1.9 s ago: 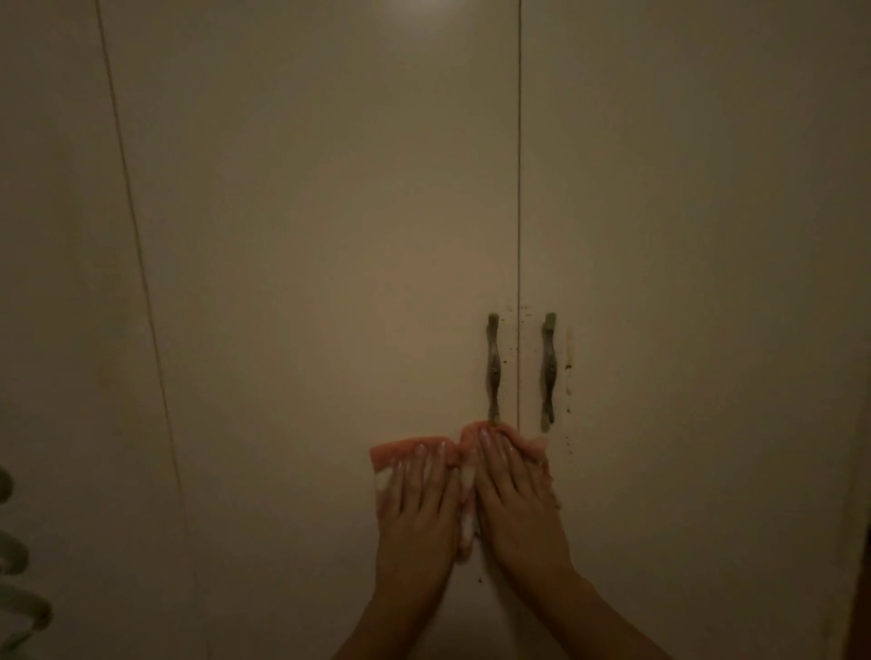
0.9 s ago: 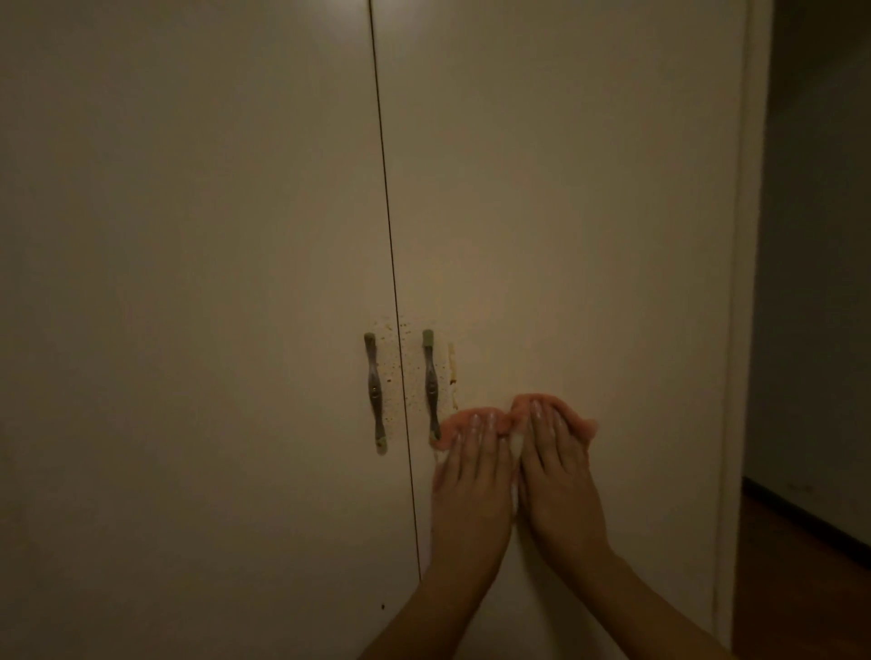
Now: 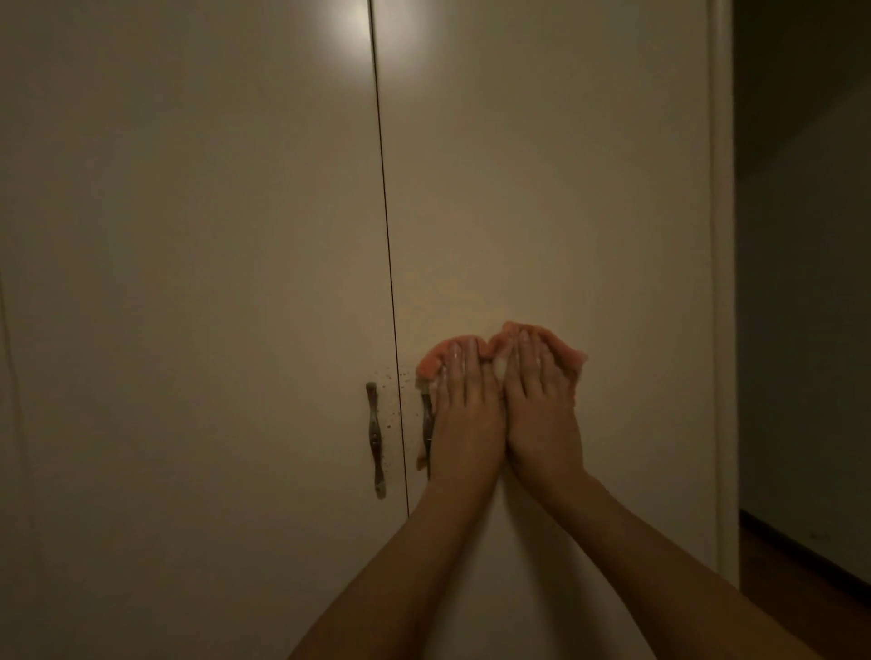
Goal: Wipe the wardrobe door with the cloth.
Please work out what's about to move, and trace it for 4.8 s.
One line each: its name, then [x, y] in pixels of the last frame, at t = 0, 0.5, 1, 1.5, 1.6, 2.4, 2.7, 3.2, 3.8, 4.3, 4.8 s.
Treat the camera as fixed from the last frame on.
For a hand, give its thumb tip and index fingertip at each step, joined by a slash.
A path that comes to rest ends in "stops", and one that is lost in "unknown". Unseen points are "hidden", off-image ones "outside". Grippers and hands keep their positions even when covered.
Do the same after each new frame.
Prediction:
pink and white cloth: [499, 365] [512, 481] [526, 391] [472, 333] [447, 333] [283, 370] [283, 451] [322, 584] [388, 625] [418, 595] [412, 524]
left hand: [488, 400]/[481, 351] [503, 521]/[492, 466] [515, 428]/[505, 381] [460, 366]/[460, 300] [442, 373]/[435, 295] [270, 438]/[264, 347] [277, 515]/[271, 435] [299, 635]/[311, 573] [365, 652]/[365, 612] [408, 630]/[405, 583] [415, 563]/[409, 497]
right hand: [507, 394]/[516, 343] [522, 512]/[528, 451] [534, 424]/[543, 373] [479, 353]/[496, 309] [453, 350]/[468, 311] [303, 390]/[305, 335] [299, 469]/[304, 409] [350, 619]/[341, 550] [420, 647]/[401, 600] [441, 623]/[426, 563] [420, 556]/[414, 501]

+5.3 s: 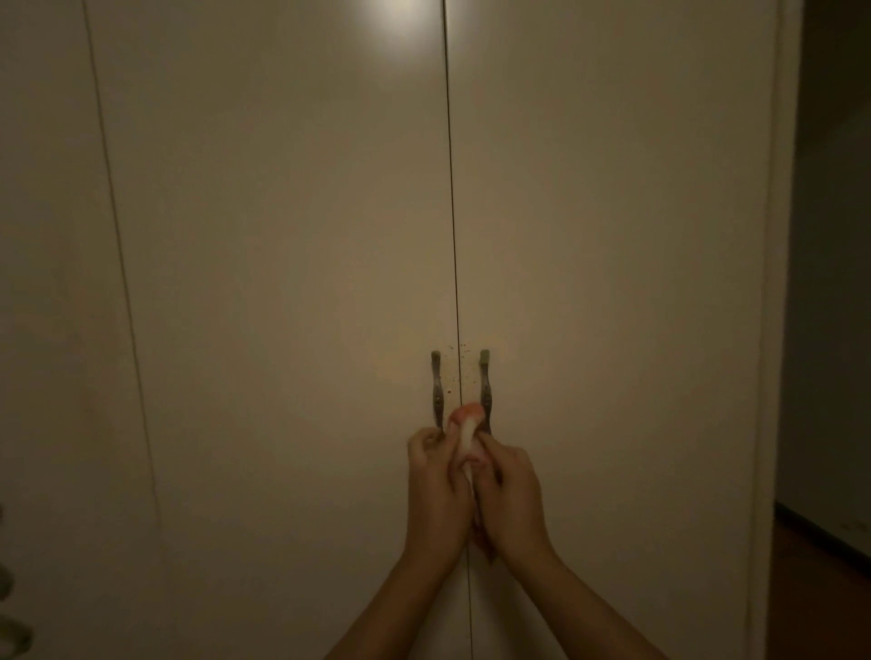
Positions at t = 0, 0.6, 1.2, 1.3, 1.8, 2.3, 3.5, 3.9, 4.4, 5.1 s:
pink and white cloth: [468, 441] [465, 416] [455, 314] [451, 321] [459, 404] [462, 407] [457, 373] [460, 428] [490, 467] [533, 386]
left hand: [460, 455]/[466, 427] [464, 390]/[472, 396] [445, 304]/[452, 289] [444, 331]/[452, 310] [453, 425]/[465, 403] [454, 413]/[471, 414] [456, 394]/[476, 382] [462, 456]/[481, 450] [503, 485]/[519, 470] [487, 430]/[516, 429]
right hand: [477, 456]/[467, 437] [472, 394]/[458, 389] [465, 302]/[453, 302] [466, 328]/[458, 327] [461, 421]/[460, 427] [454, 416]/[449, 409] [465, 372]/[454, 377] [464, 434]/[454, 438] [502, 470]/[497, 473] [559, 362]/[551, 356]

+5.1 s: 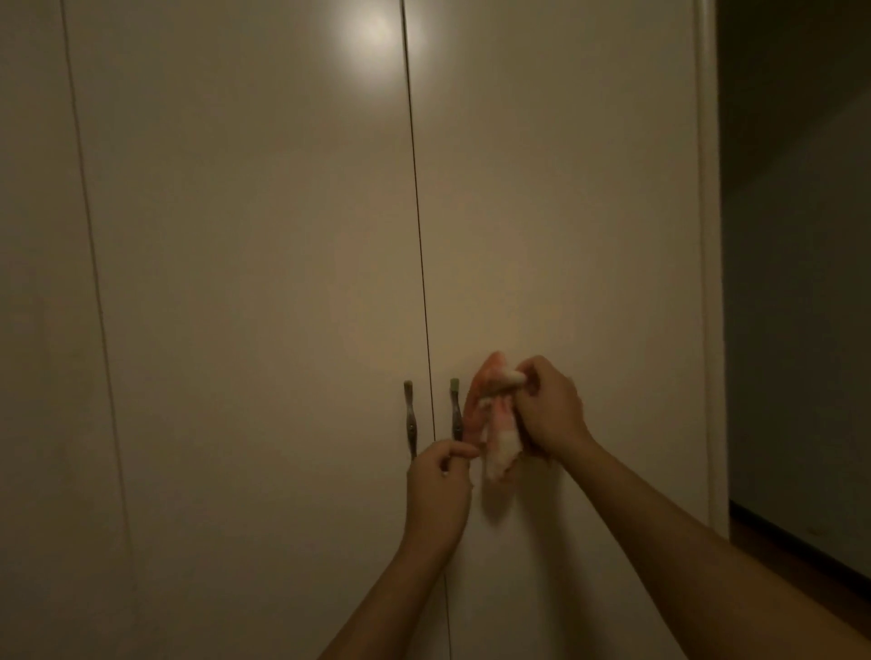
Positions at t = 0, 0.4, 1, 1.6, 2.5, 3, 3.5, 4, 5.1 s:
pink and white cloth: [498, 412] [480, 404] [538, 381] [667, 366] [693, 207] [701, 256] [708, 418] [710, 507] [693, 231]
left hand: [455, 457]/[481, 455] [428, 470]/[454, 466] [439, 448]/[465, 445] [531, 420]/[560, 416] [605, 371]/[634, 366] [631, 387]/[665, 383] [653, 445]/[683, 442] [656, 468]/[687, 468] [648, 295]/[676, 290]
right hand: [522, 389]/[514, 383] [481, 409]/[486, 391] [546, 413]/[534, 362] [685, 329]/[676, 360] [699, 225]/[698, 190] [707, 237]/[707, 253] [722, 391]/[711, 401] [722, 483]/[714, 491] [702, 249]/[701, 213]

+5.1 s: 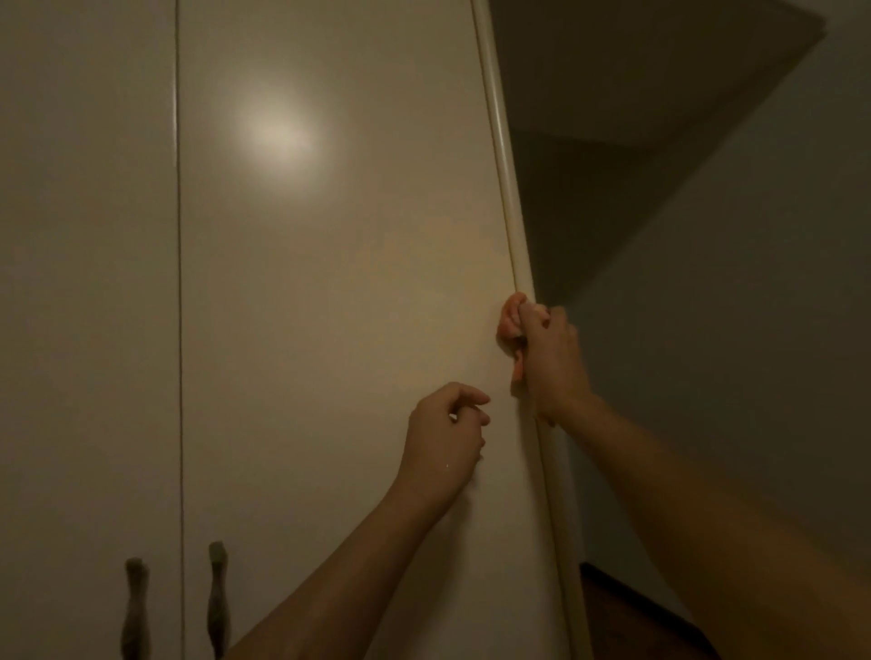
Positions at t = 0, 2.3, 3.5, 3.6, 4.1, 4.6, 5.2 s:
pink and white cloth: [516, 331] [329, 271] outside outside [123, 224] outside outside
left hand: [463, 408]/[490, 401] [209, 322]/[244, 310] outside outside outside outside outside
right hand: [527, 349]/[521, 313] [343, 294]/[338, 250] outside outside [124, 284]/[142, 208] outside outside

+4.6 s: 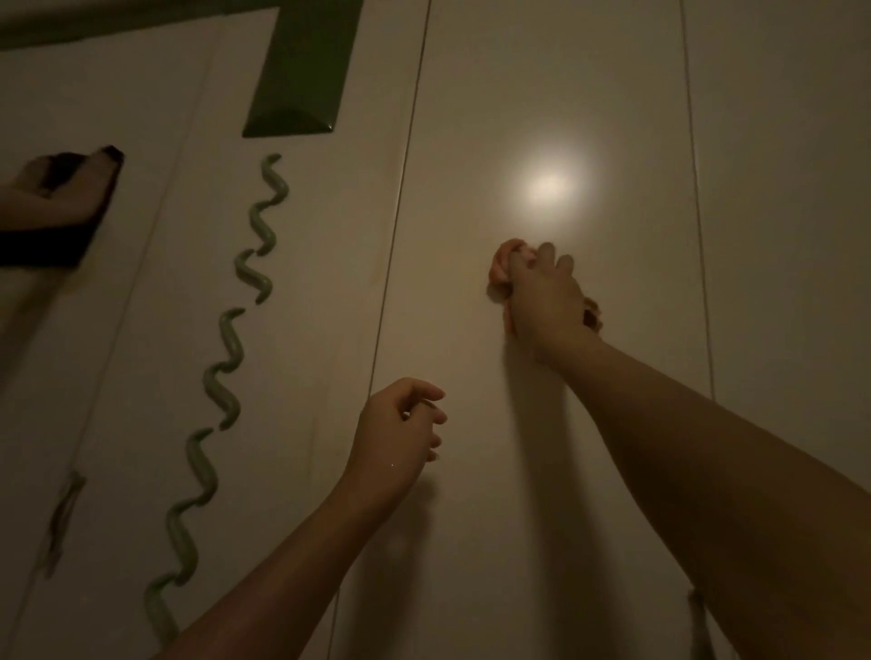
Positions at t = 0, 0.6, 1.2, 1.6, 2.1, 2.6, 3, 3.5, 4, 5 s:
pink and white cloth: [513, 275] [457, 304] [568, 274] [470, 268] [386, 326] [377, 490] outside [494, 523] [540, 531] [586, 534]
left hand: [418, 408]/[443, 396] [415, 405]/[441, 394] [427, 394]/[454, 384] [359, 416]/[385, 406] [343, 425]/[371, 414] [323, 495]/[347, 484] [337, 572]/[361, 558] [394, 559]/[420, 548] [433, 575]/[459, 560] [495, 608]/[527, 599]
right hand: [524, 296]/[520, 259] [468, 331]/[462, 290] [563, 332]/[580, 261] [484, 289]/[478, 261] [394, 343]/[387, 317] [390, 516]/[377, 483] outside [525, 562]/[492, 515] [570, 562]/[539, 504] [625, 576]/[594, 520]

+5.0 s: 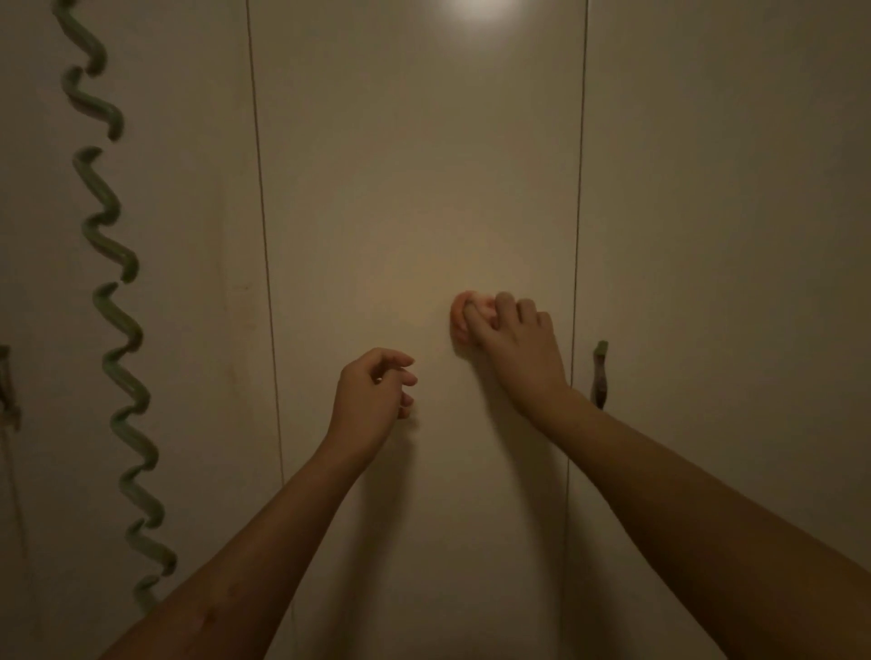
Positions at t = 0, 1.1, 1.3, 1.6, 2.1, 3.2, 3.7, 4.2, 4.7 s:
pink and white cloth: [472, 320] [576, 477] [600, 466] [629, 423] [623, 380] [682, 354] [716, 492] outside [784, 562]
left hand: [390, 375]/[413, 365] [475, 400]/[499, 392] [518, 402]/[539, 397] [547, 406]/[572, 400] [556, 398]/[582, 393] [564, 412]/[591, 407] [611, 460]/[638, 458] [667, 486]/[698, 487] [609, 499]/[635, 499]
right hand: [500, 344]/[479, 309] [605, 524]/[574, 471] [632, 516]/[600, 461] [661, 462]/[628, 419] [641, 421]/[619, 375] [707, 394]/[684, 344] [743, 561]/[717, 485] [867, 524]/outside [792, 589]/[799, 548]

